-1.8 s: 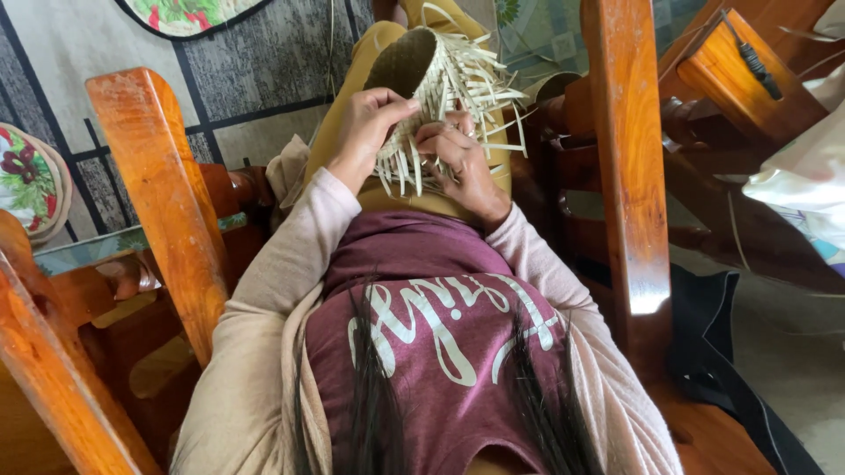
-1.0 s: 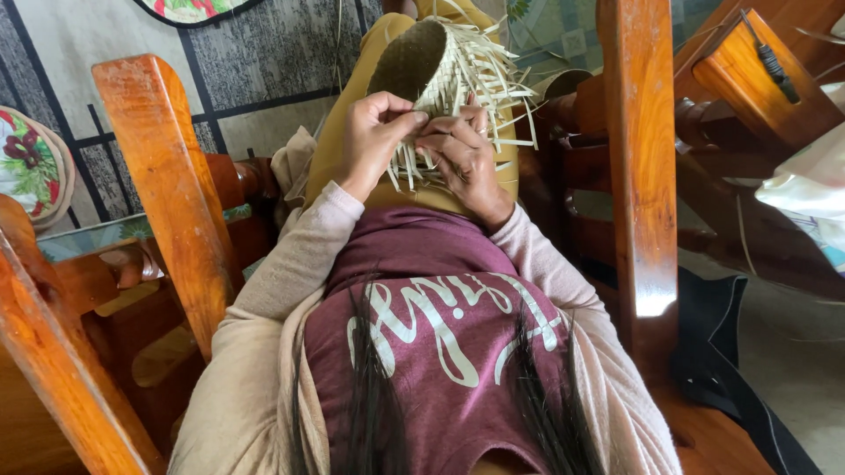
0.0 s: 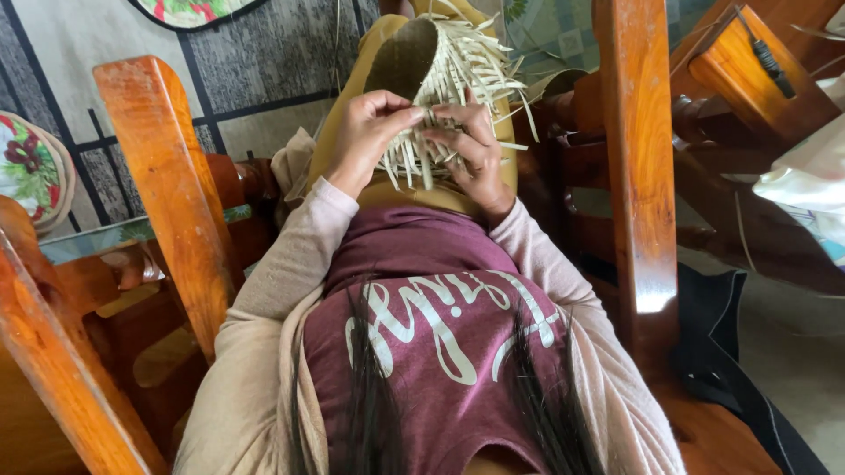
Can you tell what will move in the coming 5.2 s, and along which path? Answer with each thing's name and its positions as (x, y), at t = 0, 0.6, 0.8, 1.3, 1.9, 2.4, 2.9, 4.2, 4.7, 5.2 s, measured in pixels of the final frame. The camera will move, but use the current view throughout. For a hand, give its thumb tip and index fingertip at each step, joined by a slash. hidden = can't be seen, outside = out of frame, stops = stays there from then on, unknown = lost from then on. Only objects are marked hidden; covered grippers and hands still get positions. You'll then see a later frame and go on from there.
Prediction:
left hand: (424, 111)/(420, 110) (433, 115)/(427, 128) (433, 118)/(427, 126) (427, 124)/(425, 125) (421, 129)/(419, 110) (427, 123)/(426, 112) (425, 113)/(420, 110) (434, 112)/(429, 106) (435, 110)/(432, 109) (438, 105)/(430, 105)
right hand: (427, 146)/(426, 133) (424, 146)/(426, 144) (426, 147)/(428, 145) (433, 161)/(427, 151) (434, 149)/(434, 144) (428, 145)/(427, 144) (414, 150)/(418, 147) (424, 143)/(429, 143) (425, 153)/(425, 150) (438, 144)/(437, 140)

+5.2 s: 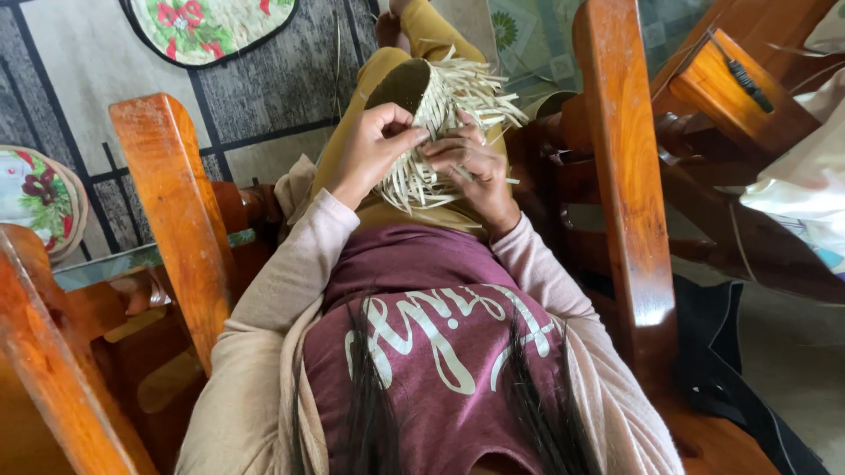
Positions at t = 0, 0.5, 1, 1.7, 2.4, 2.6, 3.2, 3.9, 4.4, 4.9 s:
left hand: (429, 129)/(422, 128) (425, 128)/(422, 131) (421, 141)/(420, 128) (415, 132)/(416, 130) (424, 134)/(417, 129) (421, 132)/(415, 128) (412, 132)/(407, 122) (414, 128)/(408, 127) (412, 140)/(414, 134) (418, 138)/(417, 134)
right hand: (429, 164)/(428, 161) (425, 164)/(423, 156) (430, 160)/(426, 151) (425, 162)/(427, 160) (418, 160)/(414, 157) (416, 157)/(414, 151) (405, 164)/(406, 159) (403, 179)/(403, 178) (422, 173)/(423, 173) (424, 153)/(420, 146)

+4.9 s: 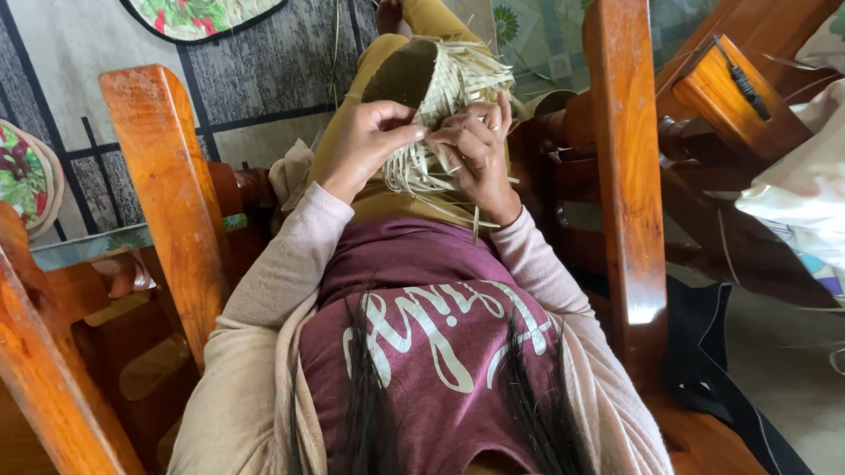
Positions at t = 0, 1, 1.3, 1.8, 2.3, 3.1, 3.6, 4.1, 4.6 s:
woven straw basket with loose strips: (433, 95) (434, 99) (430, 96) (428, 95) (430, 93) (435, 95) (455, 97) (437, 103) (437, 109)
left hand: (426, 129)/(425, 124) (417, 115)/(414, 126) (411, 119)/(410, 128) (411, 133)/(412, 97) (424, 128)/(419, 130) (422, 126)/(420, 127) (427, 105)/(431, 112) (429, 117)/(410, 142) (437, 110)/(411, 137)
right hand: (432, 144)/(428, 137) (416, 162)/(411, 158) (423, 162)/(414, 155) (423, 153)/(425, 138) (413, 156)/(412, 150) (421, 169)/(413, 159) (464, 168)/(460, 156) (475, 100)/(485, 106) (469, 99)/(485, 117)

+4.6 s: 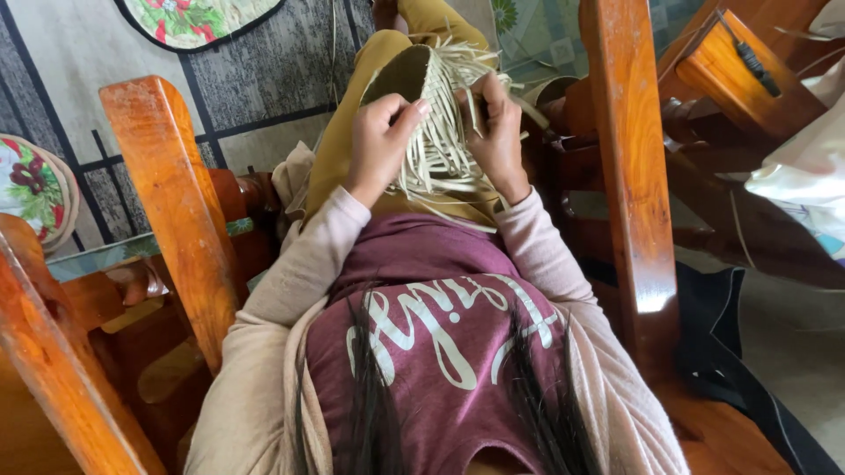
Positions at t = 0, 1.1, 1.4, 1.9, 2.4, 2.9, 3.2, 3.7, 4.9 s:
woven straw basket with loose strips: (430, 106) (433, 97) (433, 99) (428, 96) (422, 93) (431, 100) (432, 98) (418, 97) (410, 97)
left hand: (430, 106)/(406, 135) (427, 115)/(424, 130) (417, 117)/(416, 134) (418, 128)/(420, 139) (416, 117)/(417, 126) (416, 117)/(412, 128) (414, 103)/(403, 128) (409, 106)/(383, 136) (402, 112)/(396, 130)
right hand: (462, 93)/(479, 110) (433, 149)/(429, 142) (428, 161)/(425, 154) (431, 146)/(435, 146) (421, 152)/(421, 151) (417, 175)/(412, 168) (418, 177)/(409, 171) (414, 178)/(407, 159) (424, 150)/(406, 152)

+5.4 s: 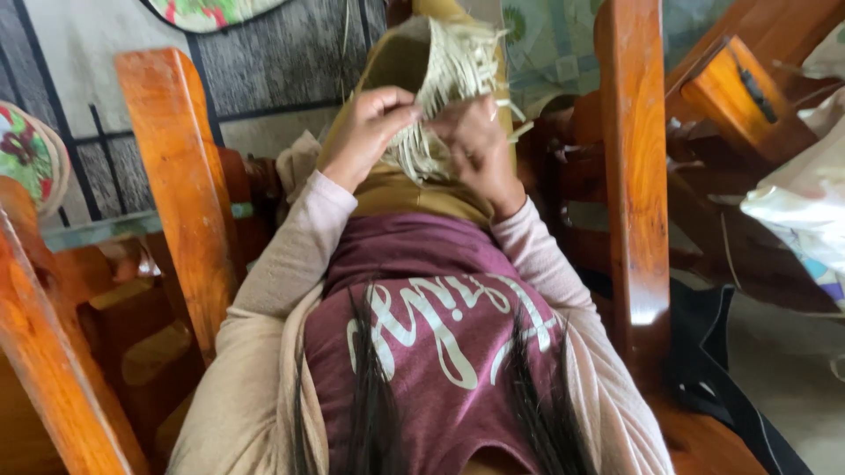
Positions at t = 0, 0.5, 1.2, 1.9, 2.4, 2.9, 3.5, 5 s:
left hand: (423, 113)/(424, 115) (419, 105)/(420, 114) (425, 103)/(421, 105) (422, 120)/(423, 86) (438, 113)/(434, 97) (429, 109)/(425, 98) (425, 101)/(425, 103) (432, 114)/(434, 100)
right hand: (443, 130)/(430, 125) (427, 130)/(422, 120) (417, 151)/(412, 146) (433, 140)/(436, 130) (434, 135)/(434, 130) (424, 147)/(418, 143) (431, 145)/(435, 139) (432, 128)/(436, 119)

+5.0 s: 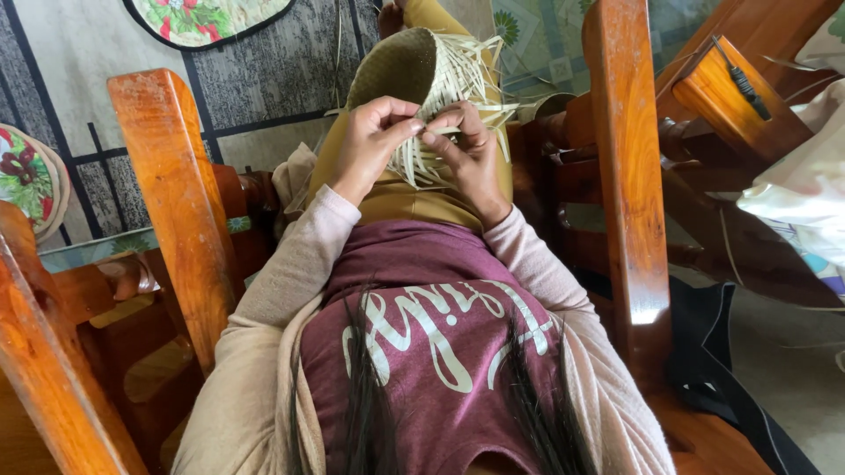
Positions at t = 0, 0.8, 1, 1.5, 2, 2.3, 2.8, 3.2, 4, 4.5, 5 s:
woven straw basket with loose strips: (424, 87) (409, 85) (409, 81) (414, 118) (393, 117) (395, 115) (484, 76) (429, 107) (430, 99) (426, 98) (440, 104)
left hand: (421, 123)/(422, 109) (411, 111)/(412, 114) (417, 115)/(423, 115) (466, 140)/(455, 144) (447, 142)/(439, 143) (445, 153)/(429, 148) (475, 145)/(474, 143) (427, 114)/(431, 122) (427, 122)/(430, 128) (418, 115)/(420, 124) (422, 110)/(419, 125)
right hand: (422, 137)/(425, 128) (405, 159)/(404, 154) (415, 155)/(414, 151) (459, 171)/(462, 168) (432, 186)/(437, 183) (434, 181)/(437, 174) (475, 191)/(466, 184) (439, 147)/(443, 144) (435, 139)/(430, 136) (423, 154)/(418, 151) (436, 146)/(434, 146)

